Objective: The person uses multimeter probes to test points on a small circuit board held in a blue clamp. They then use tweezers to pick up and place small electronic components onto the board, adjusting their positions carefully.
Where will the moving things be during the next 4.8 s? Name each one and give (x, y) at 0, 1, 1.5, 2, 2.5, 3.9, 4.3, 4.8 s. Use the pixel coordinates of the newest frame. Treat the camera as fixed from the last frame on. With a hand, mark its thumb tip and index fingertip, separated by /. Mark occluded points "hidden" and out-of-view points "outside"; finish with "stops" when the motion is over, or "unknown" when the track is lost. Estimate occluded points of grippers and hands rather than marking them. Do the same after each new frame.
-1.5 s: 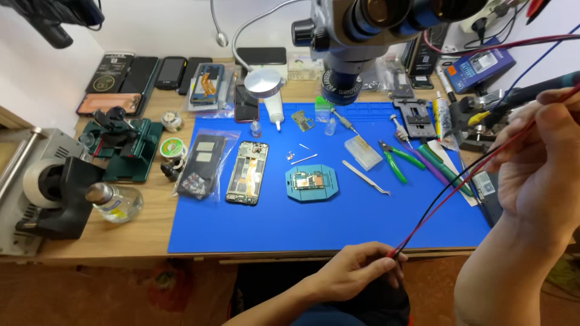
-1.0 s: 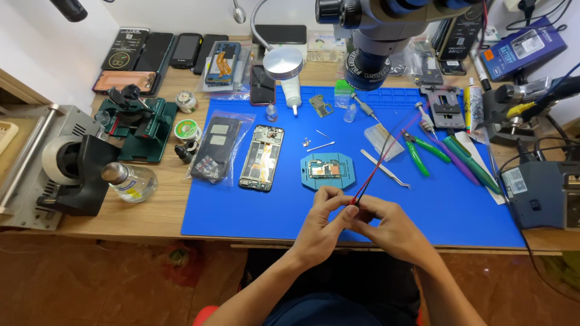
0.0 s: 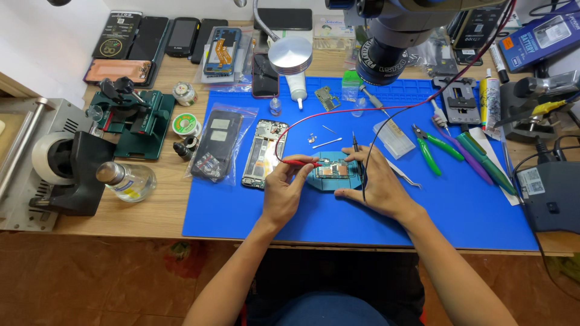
red multimeter probe: (297, 162) (310, 170) (308, 172) (310, 172) (312, 175) (311, 176) (311, 178) (314, 180)
black multimeter probe: (358, 156) (384, 170) (391, 178) (392, 174) (390, 181) (396, 181) (391, 185) (389, 186)
blue clamp holding a circuit board: (333, 171) (344, 181) stops
left hand: (312, 165)/(314, 158) (322, 174)/(324, 169) (322, 177)/(322, 171) (323, 177)/(324, 170) (326, 180)/(327, 173) (325, 180)/(325, 174) (325, 182)/(326, 175) (328, 183)/(330, 176)
right hand: (337, 193)/(349, 161) (369, 169)/(364, 169) (374, 166)/(364, 158) (382, 169)/(372, 166) (369, 181)/(365, 176) (383, 172)/(373, 158) (371, 182)/(366, 176) (372, 183)/(367, 184)

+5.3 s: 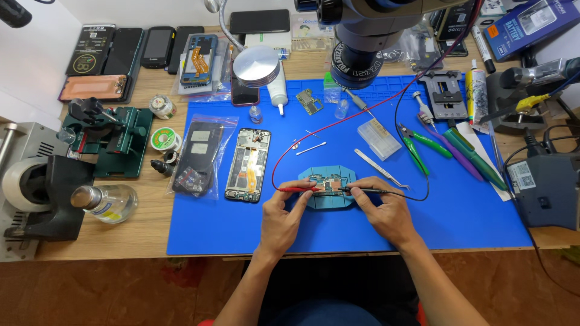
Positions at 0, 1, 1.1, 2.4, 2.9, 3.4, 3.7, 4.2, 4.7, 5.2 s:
red multimeter probe: (296, 189) (296, 189) (294, 189) (312, 195) (326, 201) (333, 185) (386, 183) (378, 189) (371, 193) (369, 192)
black multimeter probe: (372, 190) (372, 186) (376, 185) (370, 190) (363, 191) (339, 193) (311, 178) (306, 177) (313, 171) (313, 173)
left hand: (310, 192)/(312, 185) (308, 192)/(311, 185) (306, 191)/(310, 184) (321, 194)/(326, 192) (336, 204)/(339, 202) (342, 189)/(342, 184) (317, 173)/(312, 168) (310, 176)/(306, 167) (323, 177)/(324, 172) (321, 176)/(321, 172)
right hand: (353, 187)/(348, 187) (355, 183)/(351, 177) (361, 181)/(355, 177) (355, 186)/(349, 183) (361, 183)/(354, 200) (337, 202)/(345, 197) (366, 185)/(364, 182) (363, 189)/(358, 184) (357, 193)/(354, 189) (355, 192)/(351, 190)

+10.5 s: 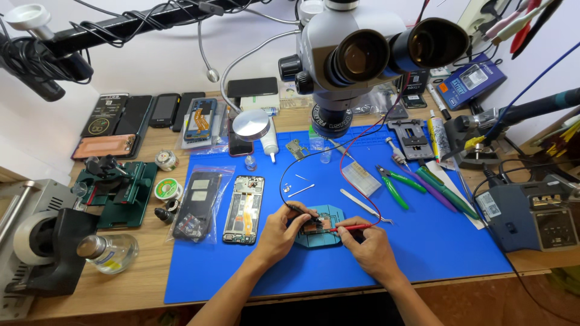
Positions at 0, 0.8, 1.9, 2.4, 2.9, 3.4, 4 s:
red multimeter probe: (353, 227) (353, 227) (353, 227) (357, 226) (356, 226) (358, 226) (386, 181)
black multimeter probe: (304, 214) (303, 212) (303, 212) (301, 210) (303, 211) (303, 214) (373, 172)
left hand: (308, 214)/(310, 214) (308, 215)/(309, 214) (311, 214)/(312, 211) (307, 212)/(308, 208) (311, 213)/(311, 209) (311, 217)/(311, 213) (321, 204)/(321, 194)
right hand: (341, 229)/(337, 235) (340, 229)/(335, 234) (340, 228)/(336, 227) (342, 225)/(339, 223) (342, 225)/(338, 222) (345, 224)/(340, 227) (377, 181)/(377, 182)

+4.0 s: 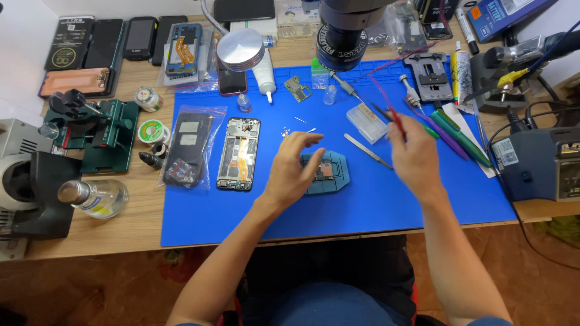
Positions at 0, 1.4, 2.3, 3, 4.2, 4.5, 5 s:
black multimeter probe: (384, 113) (399, 120) (399, 120) (399, 120) (399, 120) (399, 120) (397, 127)
left hand: (323, 149)/(324, 137) (256, 152)/(235, 136) (245, 140)/(247, 139) (210, 122)/(212, 111) (280, 146)/(286, 140) (287, 153)/(292, 148) (279, 148)/(285, 145)
right hand: (388, 123)/(387, 125) (325, 184)/(323, 163) (321, 156)/(317, 146) (256, 125)/(255, 121) (424, 112)/(419, 106) (408, 120)/(408, 110) (400, 140)/(404, 131)

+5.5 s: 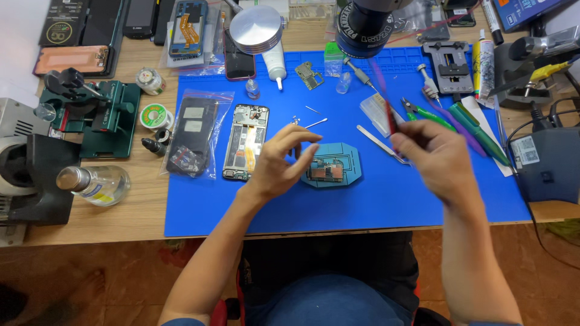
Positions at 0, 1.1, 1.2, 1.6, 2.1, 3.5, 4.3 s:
red multimeter probe: (392, 122) (282, 155) (281, 154) (291, 146) (300, 132) (304, 136) (381, 142)
black multimeter probe: (398, 122) (349, 140) (352, 143) (377, 146) (366, 156) (367, 152) (311, 132)
left hand: (316, 146)/(321, 141) (291, 158)/(287, 150) (291, 158)/(287, 150) (298, 152)/(297, 142) (311, 139)/(309, 130) (312, 141)/(317, 137) (312, 127)/(313, 111)
right hand: (394, 141)/(394, 128) (336, 184)/(335, 152) (338, 187)/(338, 150) (344, 170)/(363, 145) (351, 158)/(349, 153) (364, 148)/(352, 162) (358, 145)/(356, 141)

